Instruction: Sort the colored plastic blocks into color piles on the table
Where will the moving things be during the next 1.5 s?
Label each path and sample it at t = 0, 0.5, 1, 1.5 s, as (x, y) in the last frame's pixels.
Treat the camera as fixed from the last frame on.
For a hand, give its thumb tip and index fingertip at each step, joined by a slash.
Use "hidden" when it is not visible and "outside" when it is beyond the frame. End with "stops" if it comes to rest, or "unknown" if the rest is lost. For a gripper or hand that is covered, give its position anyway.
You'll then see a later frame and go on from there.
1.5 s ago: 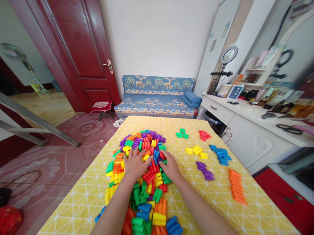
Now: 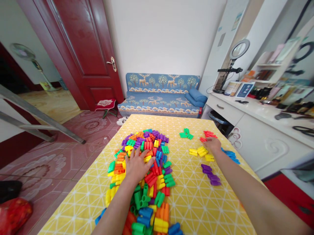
right hand: (205, 141)/(205, 139) (198, 142)/(196, 140) (190, 140)/(186, 141) (183, 164)/(180, 164)

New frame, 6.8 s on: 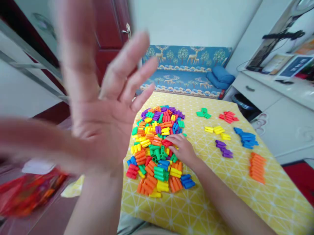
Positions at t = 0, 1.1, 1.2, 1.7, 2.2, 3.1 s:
red plastic block: (167, 143) (223, 119) (223, 119) (223, 113) stops
right hand: (170, 146)/(165, 140) (226, 120)/(225, 121) (224, 120)/(224, 122) (208, 119)/(206, 118) (169, 140)/(170, 128) (180, 139)/(184, 130)

